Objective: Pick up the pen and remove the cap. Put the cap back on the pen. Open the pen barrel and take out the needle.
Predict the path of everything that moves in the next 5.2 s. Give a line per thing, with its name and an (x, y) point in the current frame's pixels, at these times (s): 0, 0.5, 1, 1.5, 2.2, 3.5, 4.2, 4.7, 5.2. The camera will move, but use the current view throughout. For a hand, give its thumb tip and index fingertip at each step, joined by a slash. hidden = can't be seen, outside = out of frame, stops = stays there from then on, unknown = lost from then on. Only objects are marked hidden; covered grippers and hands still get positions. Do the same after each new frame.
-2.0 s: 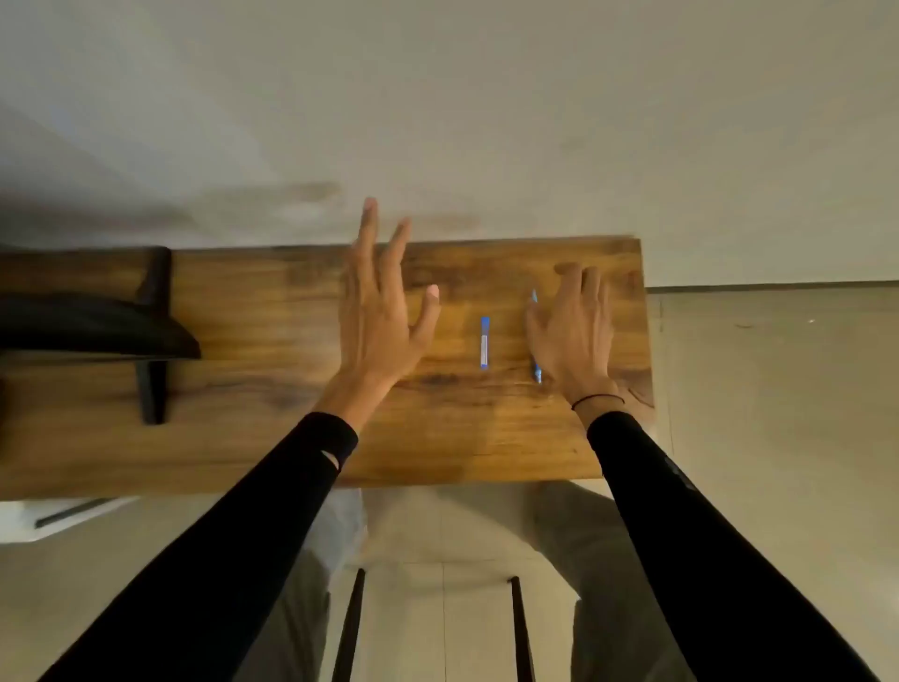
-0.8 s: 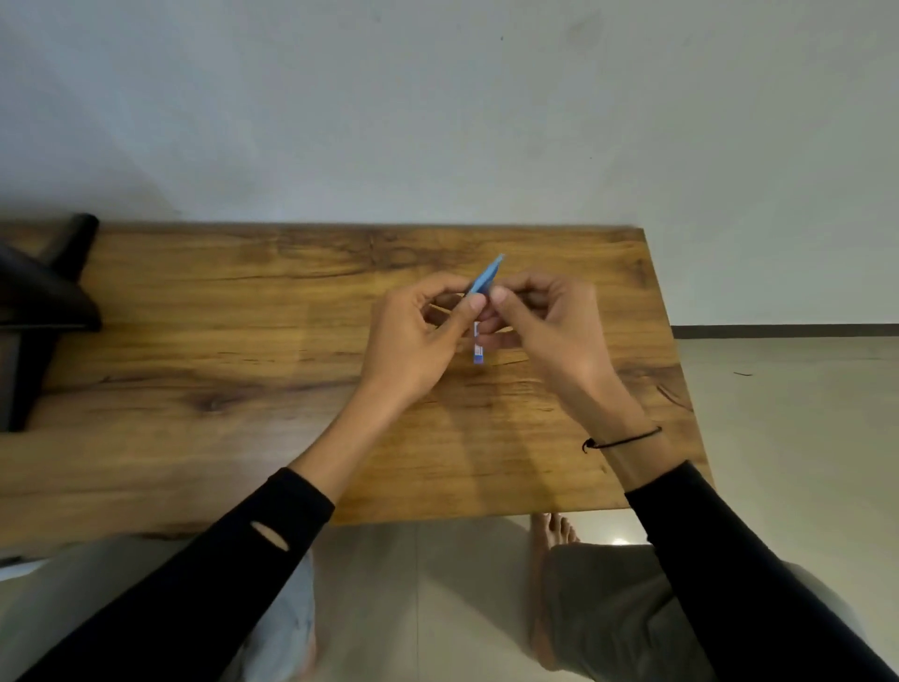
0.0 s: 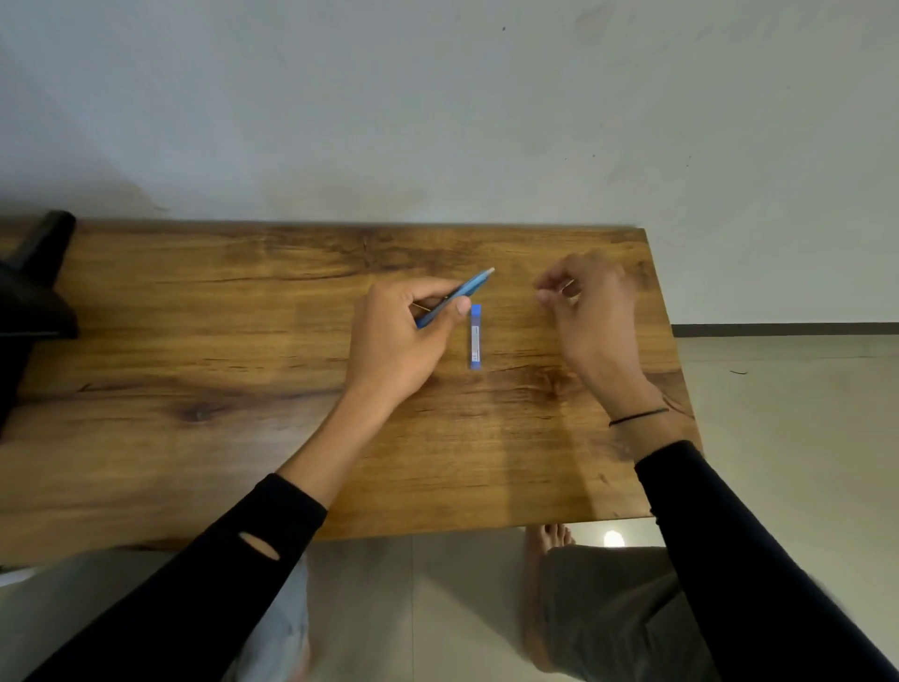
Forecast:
blue mechanical pencil: (447, 304) (451, 300) (464, 311) (450, 300) (420, 315) (350, 348) stops
clear lead refill tube: (476, 340) (476, 340) (476, 340) (476, 340) (477, 335) (506, 317) (484, 316) (470, 316) (523, 272)
tiny white pencil eraser: (490, 270) (494, 268) (509, 281) (524, 296) (546, 316) stops
left hand: (462, 300)/(464, 281) (464, 297)/(468, 278) (480, 306)/(483, 289) (462, 295)/(467, 285) (428, 301)/(419, 288) (476, 334)/(459, 347) (373, 251)/(479, 276) (376, 255)/(489, 280) (372, 252)/(495, 276)
right hand: (546, 293)/(540, 289) (543, 273)/(548, 252) (516, 278)/(517, 280) (551, 310)/(554, 313) (469, 331)/(491, 331) (501, 315)/(519, 322) (497, 319)/(496, 310) (498, 303)/(489, 305) (549, 271)/(538, 256)

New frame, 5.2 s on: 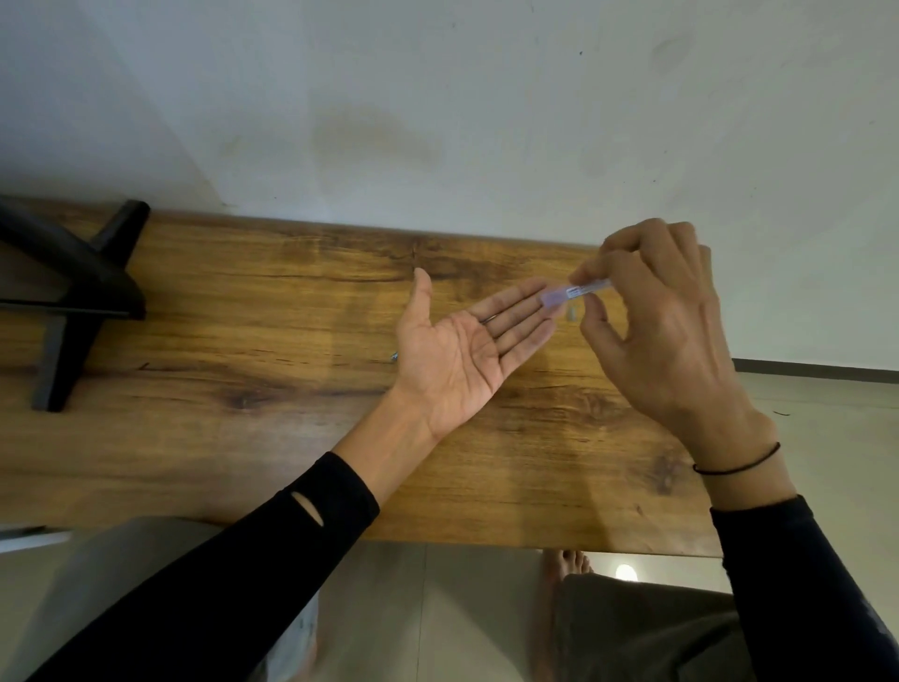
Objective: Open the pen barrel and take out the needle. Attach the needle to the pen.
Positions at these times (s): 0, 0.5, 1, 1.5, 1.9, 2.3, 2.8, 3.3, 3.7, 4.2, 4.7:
blue mechanical pencil: (396, 356) (396, 356) (396, 356) (396, 356) (396, 356) (396, 356) (466, 328) (533, 309) (542, 311) (540, 323) (539, 323)
clear lead refill tube: (575, 293) (575, 349) (558, 364) hidden hidden hidden (561, 364) stops
thin pencil lead: (492, 318) (453, 292) (464, 299) (478, 316) (505, 307) (534, 298) (573, 286) (598, 256) (577, 270) (575, 261) (559, 274)
left hand: (425, 261)/(543, 294) (389, 241)/(505, 257) (402, 246)/(513, 269) (424, 260)/(534, 297) (440, 265)/(539, 298) (444, 260)/(545, 289) (472, 329)/(467, 307) (524, 319)/(525, 304) (537, 321)/(531, 307) (547, 319)/(531, 305) (546, 317)/(532, 305)
right hand: (602, 294)/(592, 278) (586, 353)/(576, 346) (560, 366)/(556, 348) (500, 346)/(494, 344) (511, 341)/(511, 341) (518, 341)/(514, 339) (579, 277)/(585, 276) (600, 255)/(603, 260) (586, 260)/(591, 261) (568, 276)/(575, 269) (564, 278)/(566, 263)

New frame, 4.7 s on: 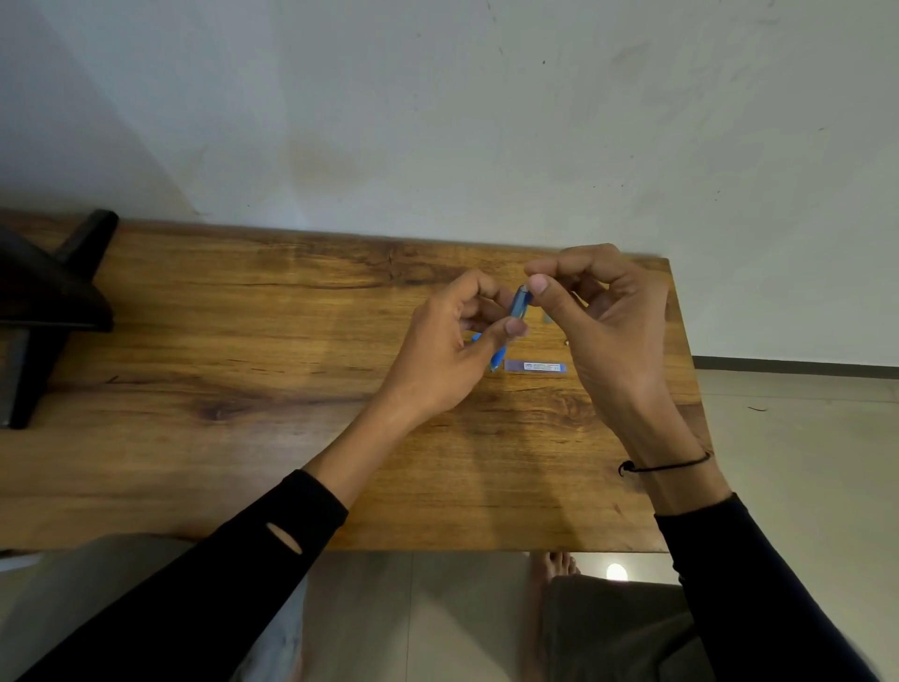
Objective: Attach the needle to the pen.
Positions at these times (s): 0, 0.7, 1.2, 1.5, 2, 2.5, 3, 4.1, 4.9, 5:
blue mechanical pencil: (510, 326) (507, 321) (509, 315) (512, 317) (509, 322) (502, 329) (508, 316) stops
translucent pencil end cap: (546, 318) (546, 318) (546, 318) (546, 318) (546, 318) (546, 318) (546, 318) (532, 274) (528, 286) (528, 286)
tiny white pencil eraser: hidden hidden (540, 275) (532, 280) (537, 295) (537, 305) (529, 275) hidden hidden hidden
right hand: (535, 281)/(537, 267) (578, 336)/(575, 336) (546, 277)/(555, 266) (538, 282)/(541, 270) (551, 297)/(542, 291) (548, 301)/(543, 266) (555, 310)/(553, 294) (537, 279)/(537, 267) (531, 289)/(530, 275) (528, 290)/(526, 279)

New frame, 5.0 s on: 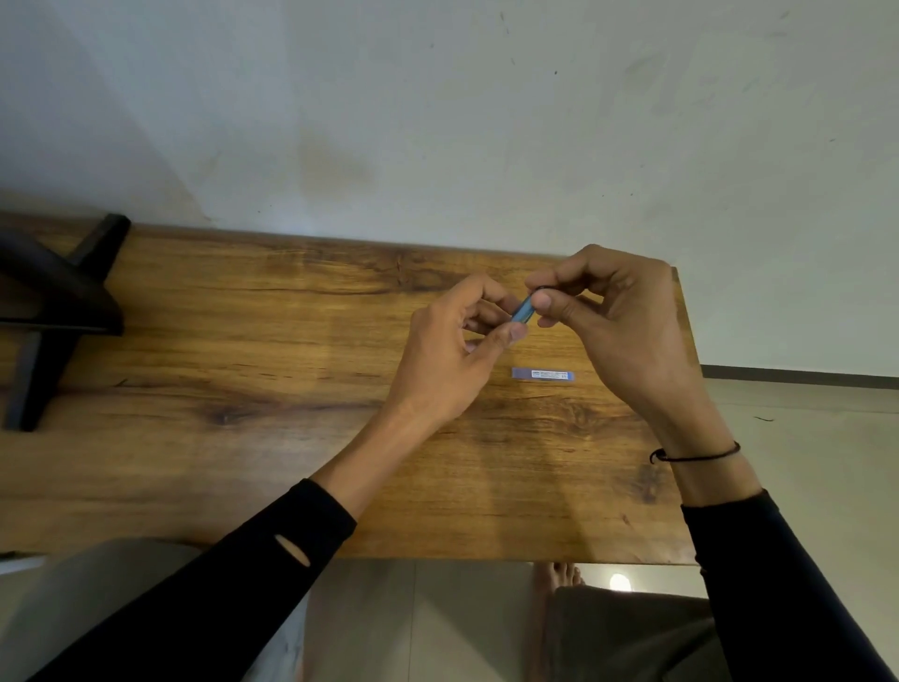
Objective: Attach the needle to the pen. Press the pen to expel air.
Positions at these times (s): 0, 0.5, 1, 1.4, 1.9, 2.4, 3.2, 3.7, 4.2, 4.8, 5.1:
blue mechanical pencil: (517, 321) (541, 268) outside hidden hidden hidden hidden hidden hidden hidden hidden
translucent pencil end cap: (535, 294) (575, 199) hidden hidden hidden hidden hidden hidden hidden hidden hidden
left hand: (520, 329)/(515, 316) (546, 266)/(536, 254) (662, 145)/(675, 199) outside outside/(626, 49) outside/(633, 82) (510, 28)/(600, 96) (513, 56)/(608, 100) (516, 75)/(600, 115) (513, 96)/(580, 140) (514, 97)/(575, 133)
right hand: (536, 299)/(534, 287) (559, 226)/(545, 227) unknown

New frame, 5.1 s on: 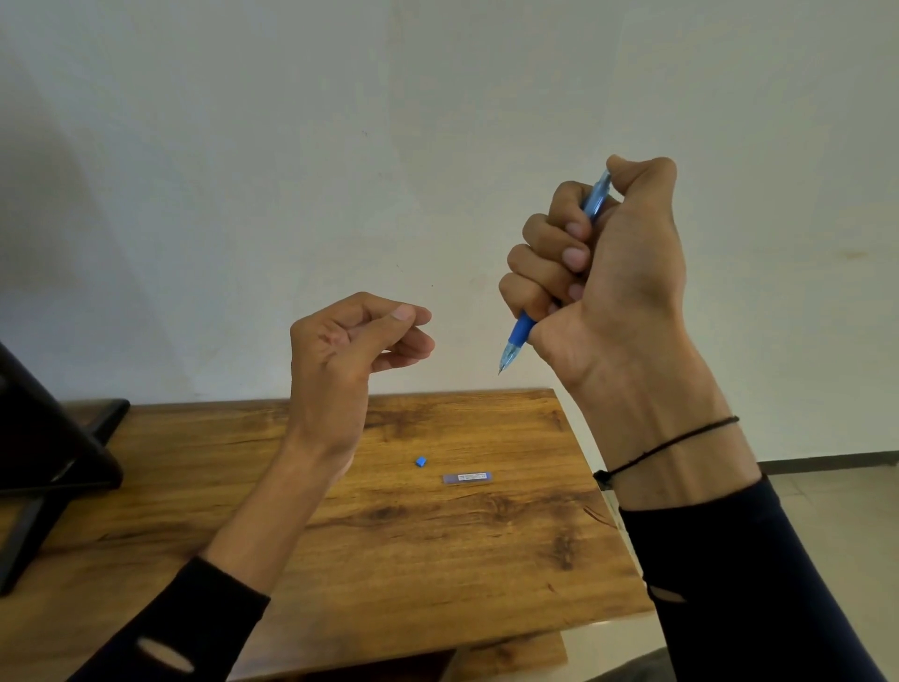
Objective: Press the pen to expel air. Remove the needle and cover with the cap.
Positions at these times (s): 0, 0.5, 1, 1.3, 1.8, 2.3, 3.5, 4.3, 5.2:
blue mechanical pencil: (555, 273) (558, 271) (556, 277) (489, 339) (445, 390) (497, 455) hidden hidden (497, 473)
clear lead refill tube: (466, 478) (466, 478) (466, 478) (466, 478) (466, 478) (466, 478) (408, 419) (412, 422) (431, 420)
small blue tube cap: (420, 461) (420, 461) (420, 461) (420, 461) (420, 461) (420, 461) (420, 461) hidden (434, 406)
translucent pencil end cap: (607, 177) (612, 175) (603, 190) (521, 275) (452, 346) (486, 421) hidden hidden hidden
left hand: (397, 310)/(421, 319) (398, 312)/(422, 320) (411, 329)/(428, 326) (447, 361)/(457, 373) (450, 410)/(450, 417) (430, 416)/(434, 423) (401, 402)/(414, 411) (407, 403)/(419, 411) (425, 415)/(432, 420)
right hand: (598, 173)/(596, 238) (605, 170)/(597, 235) (601, 187)/(580, 236) (514, 268)/(477, 292) (448, 391)/(450, 397) (498, 453)/(510, 457) (425, 441)/(419, 429) (434, 428)/(436, 426) (442, 408)/(439, 403)

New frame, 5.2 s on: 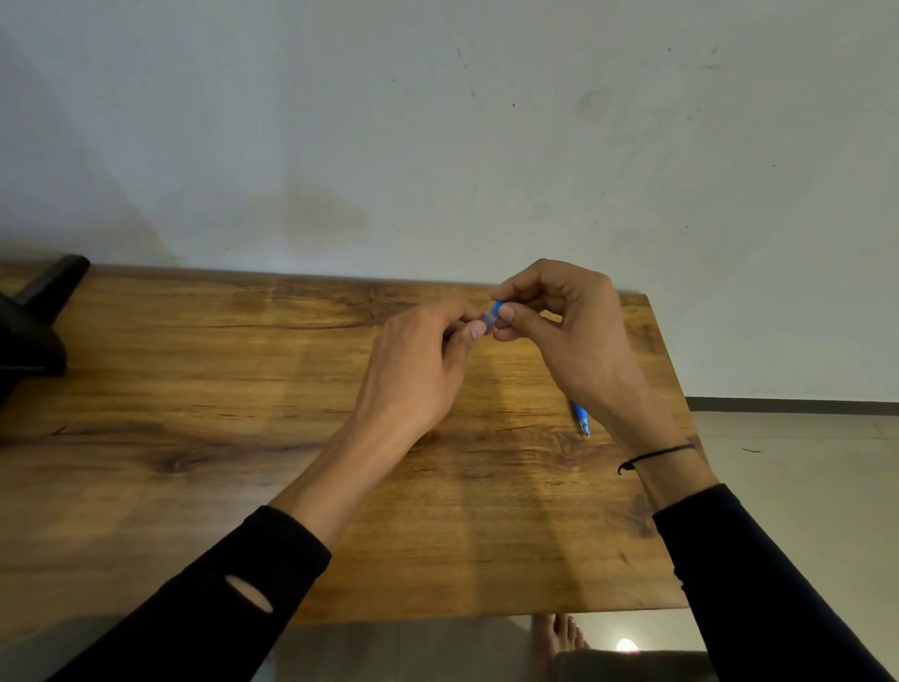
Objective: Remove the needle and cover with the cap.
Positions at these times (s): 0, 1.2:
clear lead refill tube: (485, 323) (508, 388)
small blue tube cap: (497, 308) (505, 357)
left hand: (479, 317)/(489, 325) (472, 356)/(471, 354)
right hand: (505, 310)/(501, 303) (515, 413)/(492, 335)

